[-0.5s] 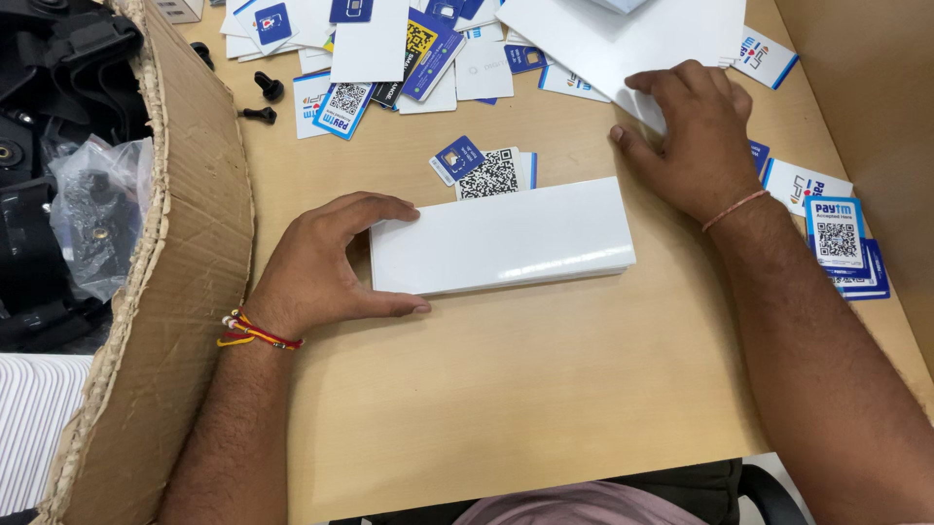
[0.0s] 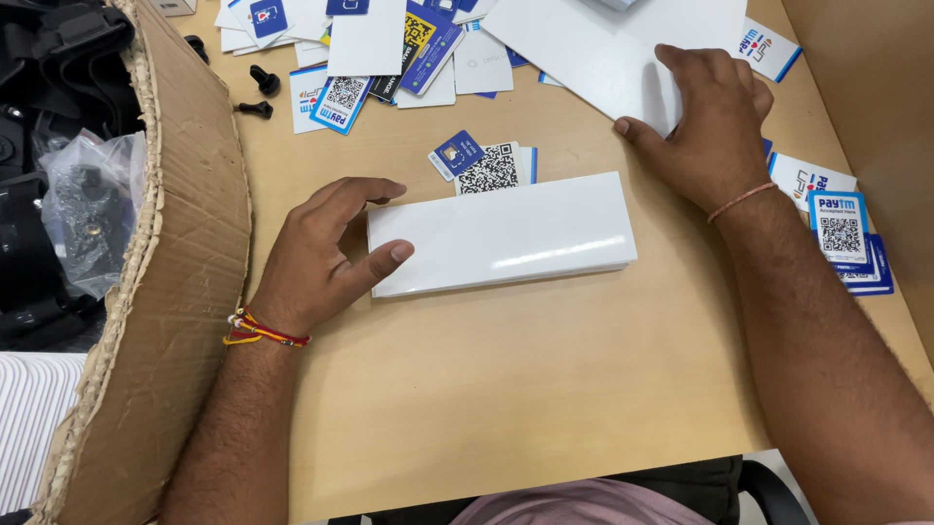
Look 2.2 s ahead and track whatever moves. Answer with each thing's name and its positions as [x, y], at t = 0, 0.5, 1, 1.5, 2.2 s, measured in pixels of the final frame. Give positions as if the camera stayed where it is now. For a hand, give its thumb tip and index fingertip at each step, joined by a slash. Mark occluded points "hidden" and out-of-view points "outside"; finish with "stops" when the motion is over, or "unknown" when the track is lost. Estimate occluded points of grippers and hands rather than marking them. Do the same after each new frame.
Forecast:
long white glossy card strip: [590, 52] [600, 69] [566, 91] [511, 135] [513, 140]
left hand: [413, 245]/[394, 191] [408, 228]/[393, 194] [408, 224]/[387, 172] [411, 210]/[365, 125] [406, 209]/[371, 130]
right hand: [623, 129]/[665, 55] [652, 96]/[673, 59] [638, 104]/[641, 90] [591, 127]/[601, 121] [586, 150]/[598, 133]

